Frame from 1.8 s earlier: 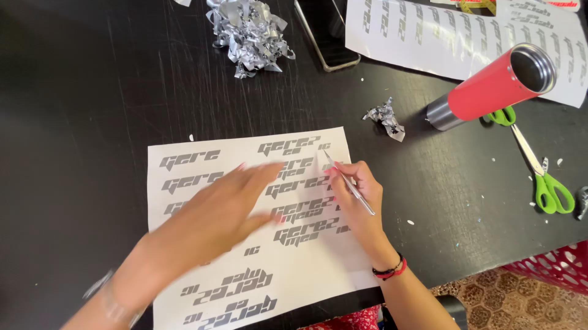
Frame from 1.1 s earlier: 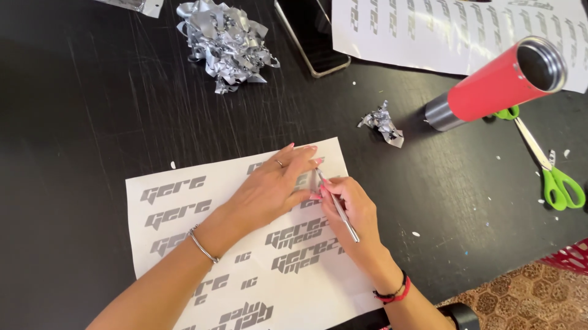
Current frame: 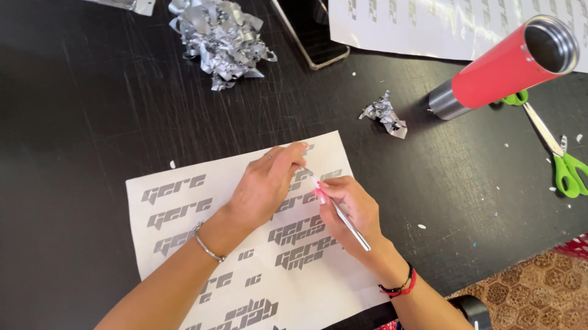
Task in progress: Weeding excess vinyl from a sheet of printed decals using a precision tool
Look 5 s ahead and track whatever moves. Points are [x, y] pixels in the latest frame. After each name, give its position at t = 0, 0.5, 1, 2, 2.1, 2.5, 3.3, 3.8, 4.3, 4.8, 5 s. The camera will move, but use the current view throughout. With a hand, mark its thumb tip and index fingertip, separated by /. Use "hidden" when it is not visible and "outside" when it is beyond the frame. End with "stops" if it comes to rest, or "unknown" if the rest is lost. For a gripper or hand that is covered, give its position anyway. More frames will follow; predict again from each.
silver craft knife: [339, 212] [323, 207] [321, 220] [320, 207] [325, 210] [322, 208] [315, 236] [312, 236] [330, 232] [327, 234] [337, 228]
left hand: [301, 164]/[305, 160] [272, 196]/[282, 155] [278, 194]/[280, 171] [281, 193]/[282, 162] [291, 204]/[287, 162] [294, 205]/[287, 162] [268, 218]/[278, 199] [266, 215]/[272, 205] [262, 215]/[288, 192] [267, 212]/[290, 191] [266, 209]/[293, 182]
right hand: [319, 195]/[318, 190] [311, 198]/[306, 193] [303, 207]/[291, 199] [309, 200]/[302, 190] [314, 199]/[308, 193] [311, 200]/[307, 197] [298, 229]/[292, 227] [295, 230]/[289, 228] [315, 223]/[310, 216] [312, 225]/[308, 220] [327, 218]/[320, 211]

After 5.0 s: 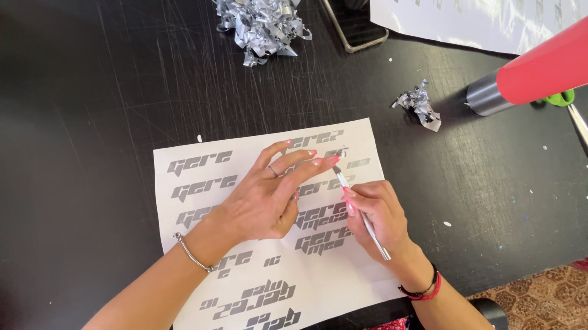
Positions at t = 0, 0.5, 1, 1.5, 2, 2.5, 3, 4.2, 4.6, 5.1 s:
silver craft knife: [362, 215] [385, 222] [381, 212] [397, 210] [390, 213] [392, 211] [406, 211] [398, 211] [439, 209] [431, 225]
white sheet with large silver decals: [275, 228] [275, 228] [275, 228] [282, 217] [282, 222] stops
small wad of silver vinyl bits: [338, 153] [362, 153] [365, 161] [380, 159] [371, 168] [383, 166] [395, 155] [368, 191] [367, 189] [366, 240]
left hand: [292, 189]/[325, 163] [316, 219]/[357, 161] [327, 188]/[354, 164] [347, 195]/[386, 138] [343, 192]/[370, 154] [363, 204]/[378, 162] [356, 198]/[385, 153] [368, 189]/[387, 156] [363, 189]/[368, 170] [365, 237]/[353, 202]
right hand: [353, 204]/[345, 196] [375, 206]/[372, 202] [369, 204]/[365, 196] [388, 200]/[382, 192] [380, 203]/[374, 200] [384, 200]/[385, 200] [398, 201]/[391, 192] [391, 204]/[389, 197] [426, 205]/[404, 194] [407, 213]/[403, 212]

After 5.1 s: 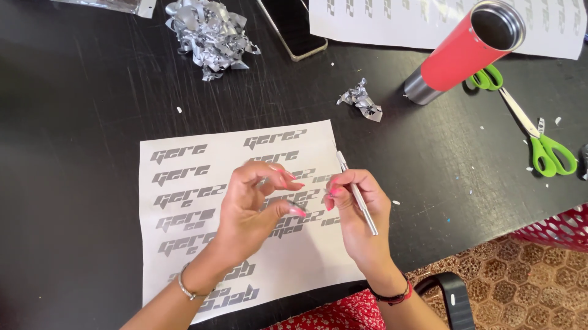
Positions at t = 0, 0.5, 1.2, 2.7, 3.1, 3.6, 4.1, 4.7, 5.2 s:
silver craft knife: [356, 192] [357, 217] [331, 227] [335, 227] [330, 223] [332, 238] [335, 222] [341, 223] [340, 221]
small wad of silver vinyl bits: [297, 207] [287, 245] [298, 245] hidden hidden hidden hidden hidden hidden
left hand: [299, 207]/[281, 176] [292, 243]/[278, 188] [300, 231]/[277, 204] unknown
right hand: [335, 184]/[334, 185] [332, 222]/[337, 214] [314, 236]/[325, 233] [326, 214]/[326, 208] [319, 215]/[323, 212] [326, 222]/[320, 220] [328, 212]/[327, 208] [332, 211]/[330, 209] [331, 210]/[330, 202]

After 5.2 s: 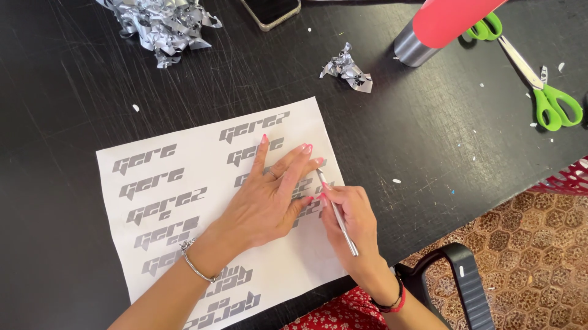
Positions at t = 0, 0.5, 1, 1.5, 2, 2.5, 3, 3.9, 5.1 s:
silver craft knife: [336, 212] [343, 213] [356, 227] [322, 252] [305, 248] [305, 256] [310, 249] [316, 246] [322, 245]
small wad of silver vinyl bits: hidden hidden hidden [247, 174] [255, 237] [247, 237] [267, 241] [272, 243] [284, 229]
left hand: [308, 195]/[308, 153] [320, 203]/[318, 155] [300, 185]/[312, 180] [244, 176]/[241, 151] [266, 237]/[250, 196] [245, 230]/[252, 220] [269, 231]/[265, 200] [279, 240]/[271, 200] [285, 222]/[292, 201]
right hand: [325, 201]/[323, 193] [331, 200]/[329, 197] [341, 212]/[338, 208] [308, 243]/[302, 230] [296, 246]/[291, 238] [295, 249]/[278, 244] [302, 243]/[296, 238] [309, 240]/[303, 238] [312, 235]/[307, 228]

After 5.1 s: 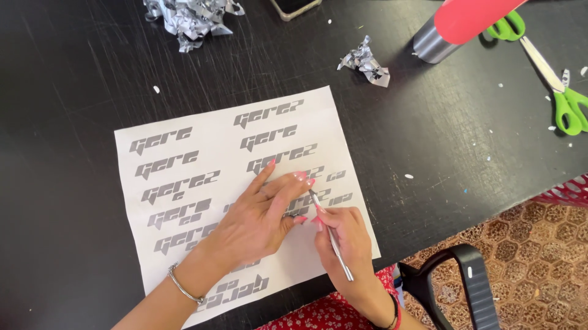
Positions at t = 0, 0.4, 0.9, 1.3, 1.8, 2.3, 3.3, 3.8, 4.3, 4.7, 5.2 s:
silver craft knife: [331, 235] [363, 231] [355, 229] [361, 225] [368, 225] [367, 222] [323, 269] [323, 259] [329, 261] [325, 257] [341, 260]
small wad of silver vinyl bits: [295, 215] [276, 198] [326, 212] [325, 202] [330, 199] [332, 203] [267, 254] [269, 256] [270, 243] [280, 246] [265, 240]
left hand: [296, 209]/[304, 186] [263, 201]/[286, 187] [328, 211]/[336, 172] [317, 194]/[339, 171] [334, 197]/[347, 164] [328, 193]/[342, 172] [268, 249]/[260, 207] [269, 248]/[276, 217] [265, 235]/[273, 221] [282, 238]/[286, 210] [267, 239]/[268, 205]
right hand: [321, 224]/[316, 217] [352, 219]/[347, 216] [345, 217]/[343, 214] [352, 217]/[350, 204] [358, 212]/[355, 211] [355, 214]/[353, 203] [312, 257]/[308, 255] [313, 253]/[302, 244] [317, 251]/[314, 248] [313, 251]/[308, 243] [329, 251]/[323, 246]

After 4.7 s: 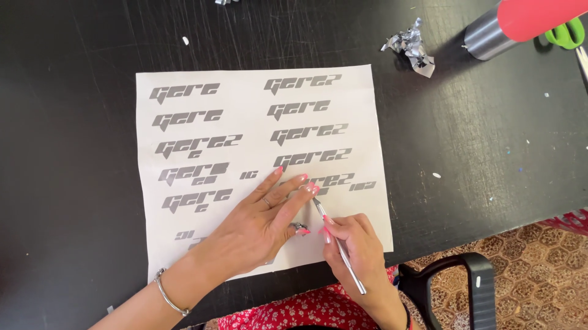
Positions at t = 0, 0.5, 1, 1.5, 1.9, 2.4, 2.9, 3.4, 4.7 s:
silver craft knife: [339, 246] [357, 250] [350, 248] [361, 261] [375, 246] [374, 245] [377, 244] [376, 245] [393, 235]
small wad of silver vinyl bits: [299, 226] [285, 218] [312, 225] [335, 220] [353, 216] [346, 215] [345, 216] [346, 219] [354, 224]
left hand: [300, 219]/[312, 190] [286, 218]/[297, 181] [317, 225]/[330, 188] [311, 201]/[335, 205] [355, 216]/[374, 176] [349, 211]/[368, 183] [347, 213]/[370, 179] [352, 223]/[369, 183] [364, 229]/[387, 178]
right hand: [327, 238]/[324, 228] [346, 239]/[340, 234] [339, 238]/[337, 234] [349, 246]/[344, 240] [366, 235]/[366, 231] [364, 233]/[362, 227] [370, 229]/[372, 226] [368, 227]/[370, 223] [384, 226]/[386, 213]

